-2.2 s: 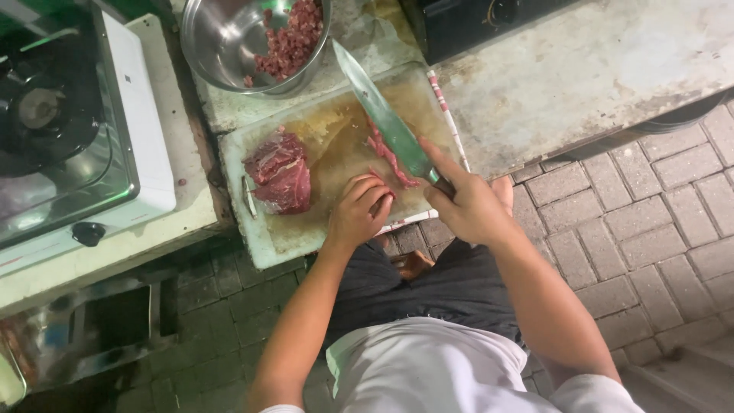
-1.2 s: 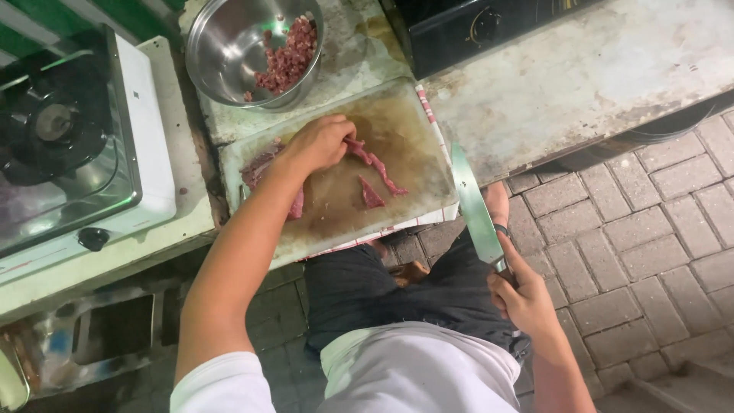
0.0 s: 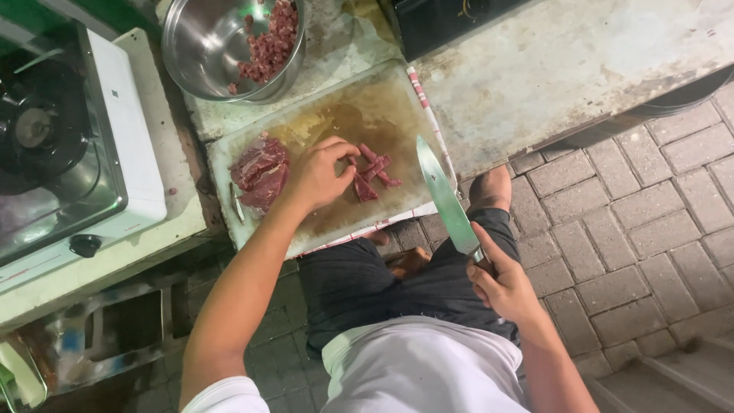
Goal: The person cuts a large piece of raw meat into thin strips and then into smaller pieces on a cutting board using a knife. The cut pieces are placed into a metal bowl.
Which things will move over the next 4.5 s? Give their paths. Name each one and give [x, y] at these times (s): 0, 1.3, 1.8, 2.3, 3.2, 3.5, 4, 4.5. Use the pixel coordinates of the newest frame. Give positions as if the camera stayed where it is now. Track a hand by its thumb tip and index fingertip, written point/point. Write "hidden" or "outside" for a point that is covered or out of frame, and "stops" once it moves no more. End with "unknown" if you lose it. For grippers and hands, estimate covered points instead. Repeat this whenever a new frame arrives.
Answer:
large kitchen knife: [451, 209] [463, 204] [451, 203] [454, 204] [464, 205] [441, 204] [466, 208] [443, 202]
long strip of raw meat: [381, 170] [381, 170] [385, 178] [382, 182] [334, 130] [306, 137] [367, 127] [362, 126]
short strip of raw meat: [369, 170] [345, 146] hidden hidden hidden hidden hidden hidden
left hand: [350, 171]/[356, 158] [349, 153]/[349, 130] [380, 174]/[387, 168] [375, 190]/[388, 171] [327, 121]/[328, 117] [321, 147]/[316, 135] [375, 132]/[373, 129] [370, 131]/[367, 122]

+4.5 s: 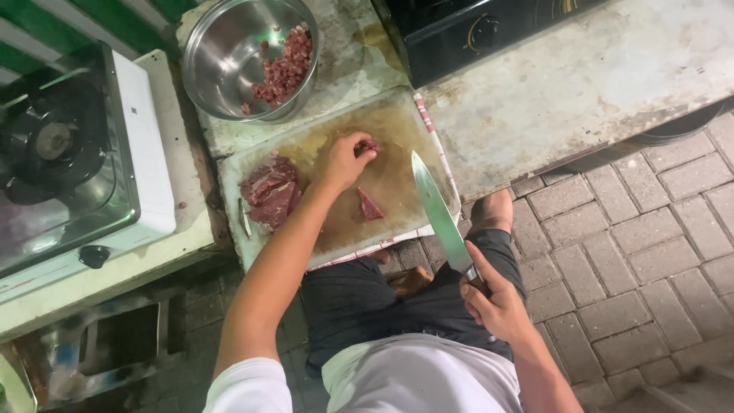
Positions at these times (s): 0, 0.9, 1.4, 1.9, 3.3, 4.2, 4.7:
large kitchen knife: [445, 223] [445, 230] [394, 222] [395, 224] [391, 218] [375, 213] [384, 223]
long strip of raw meat: [367, 147] [351, 163] stops
small triangular piece of raw meat: [368, 206] [368, 206] [361, 202] [365, 199] [361, 206] [348, 187] [363, 203]
left hand: [375, 153]/[372, 144] [361, 184]/[361, 172] [371, 213]/[368, 208] [357, 204]/[363, 206] [367, 212]/[368, 213] [358, 206]/[358, 209] [357, 211]/[356, 215]
right hand: [468, 287]/[468, 242] [466, 296]/[468, 250] [433, 279]/[417, 237] [438, 284]/[423, 245] [434, 265]/[414, 224] [414, 259]/[395, 225] [433, 281]/[413, 243]

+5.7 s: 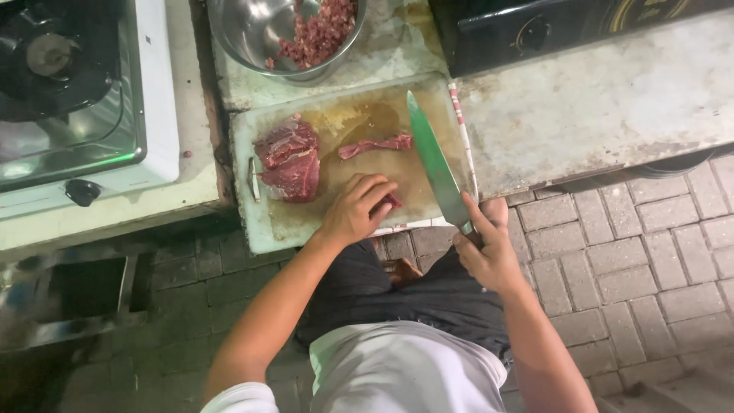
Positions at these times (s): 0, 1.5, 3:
large kitchen knife: [440, 172] [443, 217] [462, 215]
long strip of raw meat: [376, 145] [376, 145] [398, 172]
small triangular piece of raw meat: [389, 201] hidden [408, 181]
left hand: [390, 203]/[395, 187] [410, 185]/[404, 184] [420, 187]/[416, 166]
right hand: [462, 239]/[462, 197] [470, 255]/[459, 236] [475, 279]/[485, 242]

